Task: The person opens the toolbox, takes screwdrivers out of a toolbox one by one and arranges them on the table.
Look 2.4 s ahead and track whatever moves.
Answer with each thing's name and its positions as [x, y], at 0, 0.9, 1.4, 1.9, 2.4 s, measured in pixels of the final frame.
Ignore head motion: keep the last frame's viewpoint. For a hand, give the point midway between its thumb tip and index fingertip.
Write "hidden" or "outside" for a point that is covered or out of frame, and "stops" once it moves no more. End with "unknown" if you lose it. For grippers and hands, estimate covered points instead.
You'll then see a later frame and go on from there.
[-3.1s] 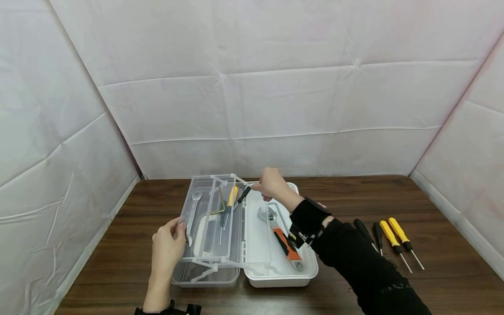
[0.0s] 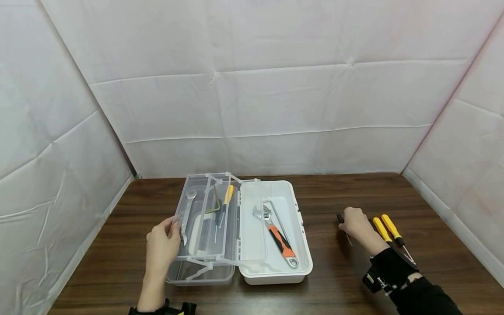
right hand: [342, 223] [325, 216] [300, 219] [298, 223] unknown

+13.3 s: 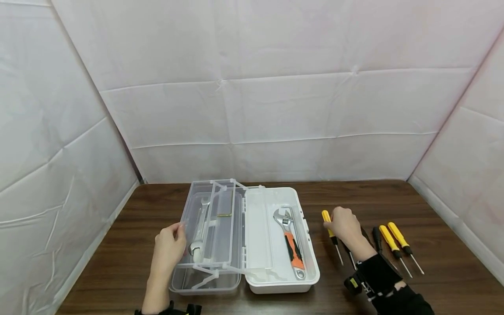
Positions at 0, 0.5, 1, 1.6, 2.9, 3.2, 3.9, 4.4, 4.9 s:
left hand: [188, 222] [188, 222] [188, 222] [188, 222] [173, 232] [182, 254] [184, 263] [178, 247] [196, 227]
right hand: [328, 223] [329, 226] [327, 223] [303, 227] stops

